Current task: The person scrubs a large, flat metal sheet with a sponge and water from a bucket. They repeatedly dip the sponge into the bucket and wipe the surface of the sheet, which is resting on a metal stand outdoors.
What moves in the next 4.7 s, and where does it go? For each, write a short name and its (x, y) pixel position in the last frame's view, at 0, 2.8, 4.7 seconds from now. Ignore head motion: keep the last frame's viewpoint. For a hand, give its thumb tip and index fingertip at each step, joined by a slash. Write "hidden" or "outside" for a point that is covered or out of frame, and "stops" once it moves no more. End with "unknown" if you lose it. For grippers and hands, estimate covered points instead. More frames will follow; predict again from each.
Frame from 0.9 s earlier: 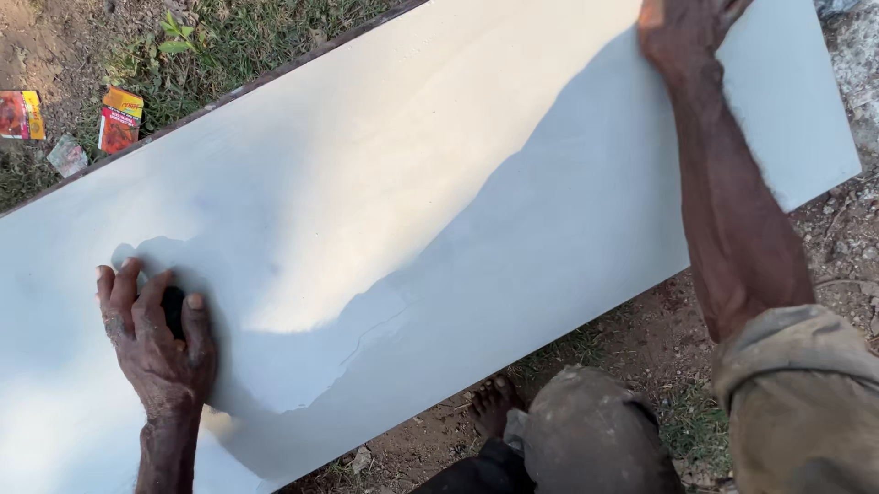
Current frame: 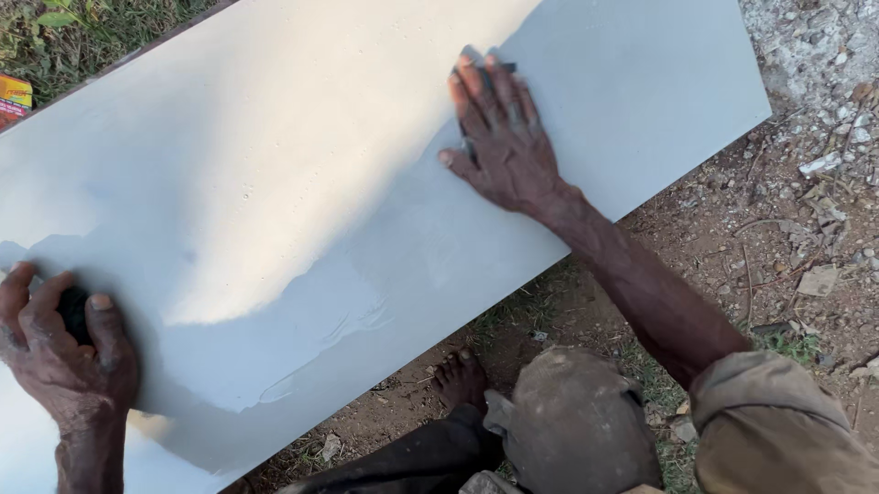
dark green sponge: (74, 316) hidden outside
small dark abrasive pad: (488, 107) (552, 192) hidden
left hand: (102, 302)/(70, 284) (106, 321)/(93, 313) outside
right hand: (470, 162)/(484, 96) (532, 221)/(558, 162) unknown

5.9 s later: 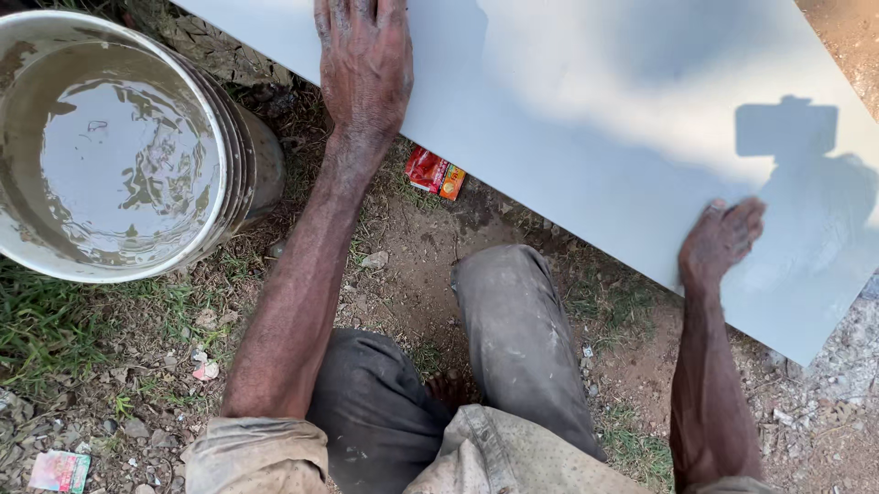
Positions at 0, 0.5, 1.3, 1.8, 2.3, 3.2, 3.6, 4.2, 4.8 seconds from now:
dark green sponge: (368, 25) (353, 16) (33, 156) (86, 217) (132, 224) (135, 223) (135, 220) (142, 217) (153, 219)
small dark abrasive pad: hidden (608, 146) (751, 249) (697, 40) (672, 48) (626, 64) outside (468, 3) outside
left hand: (388, 26)/outside (378, 10)/outside (84, 134)/(49, 109) (119, 206)/(98, 194) (136, 209)/(116, 198) (140, 208)/(127, 201) (138, 203)/(122, 193) (144, 204)/(124, 192) (156, 206)/(138, 194)
right hand: (709, 187)/(746, 183) (572, 161)/(617, 124) (752, 186)/(786, 201) (641, 53)/(689, 17) unknown

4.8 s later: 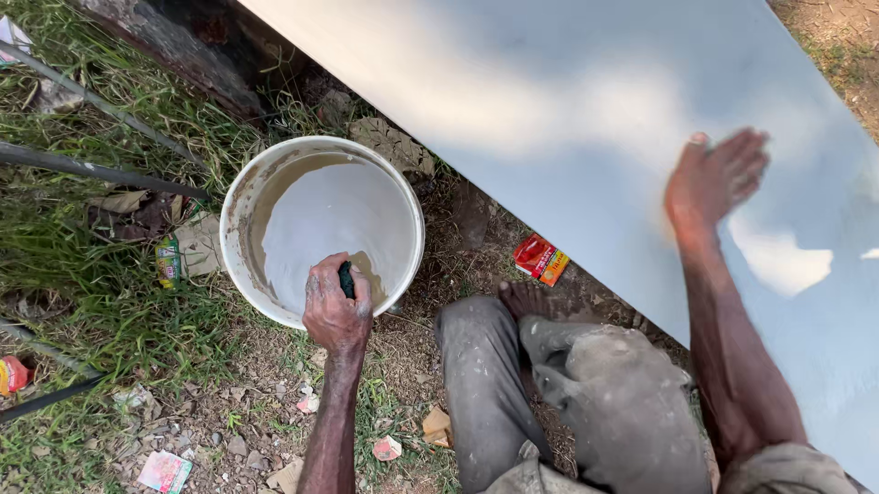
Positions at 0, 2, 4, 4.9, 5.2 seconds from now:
dark green sponge: (346, 279) (311, 289) (298, 260) (294, 249) (316, 238)
small dark abrasive pad: (728, 165) outside hidden hidden outside
left hand: (350, 269)/(341, 258) (317, 279)/(309, 270) (313, 253)/(315, 257) (301, 252)/(303, 245) (325, 238)/(323, 232)
right hand: (696, 141)/(752, 139) outside outside (555, 141)/(618, 157) outside

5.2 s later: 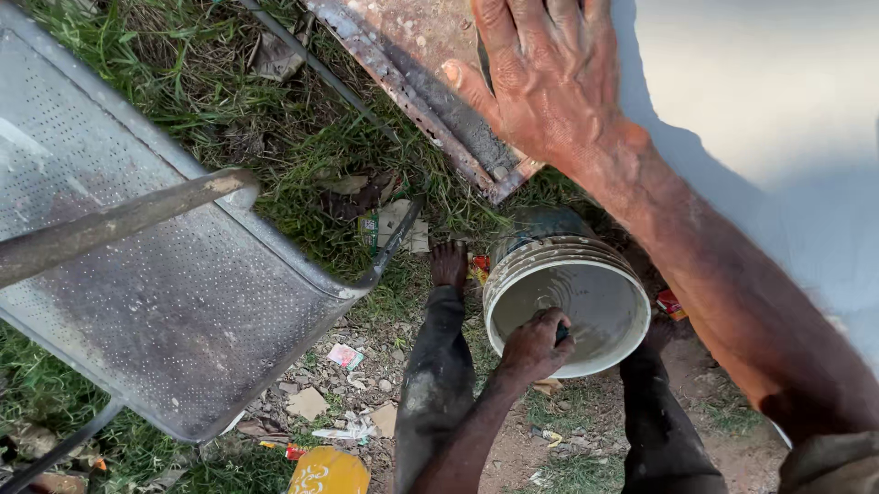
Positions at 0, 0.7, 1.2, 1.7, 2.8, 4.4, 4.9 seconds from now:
small dark abrasive pad: (522, 48) (659, 238) (589, 135) (585, 122) (503, 70) (848, 311) outside
right hand: (503, 109)/(529, 27) (577, 265)/(588, 198) (544, 213)/(553, 139) (541, 198)/(555, 118) (505, 117)/(544, 51) (852, 260)/outside outside

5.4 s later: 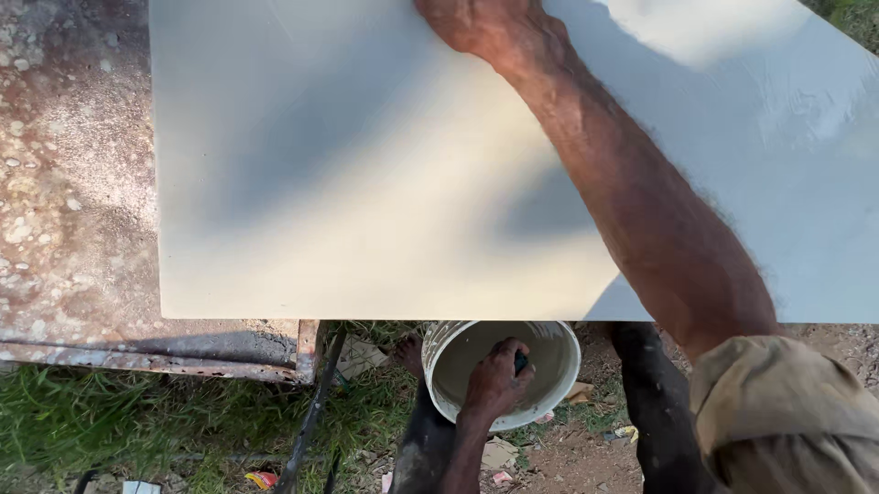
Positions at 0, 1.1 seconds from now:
left hand: (532, 372)/(521, 353) (552, 394)/(546, 376)
right hand: (498, 21)/outside (407, 237)/(439, 180)

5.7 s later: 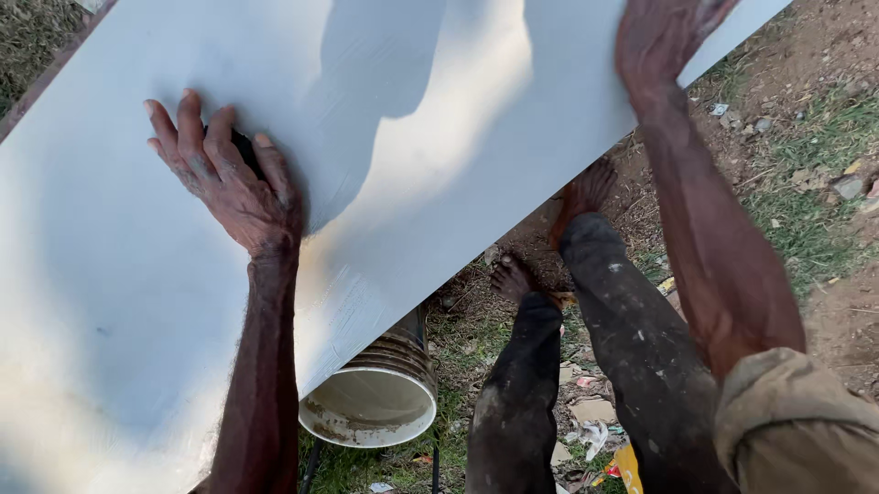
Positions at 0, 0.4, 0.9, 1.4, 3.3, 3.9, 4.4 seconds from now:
dark green sponge: (242, 154) (246, 166) (240, 165) (242, 159) hidden outside outside
left hand: (260, 147)/(238, 125) (260, 144)/(228, 122) (261, 153)/(225, 137) (266, 146)/(228, 131) unknown
right hand: (551, 51)/outside (689, 9)/outside outside (419, 46)/outside outside outside outside

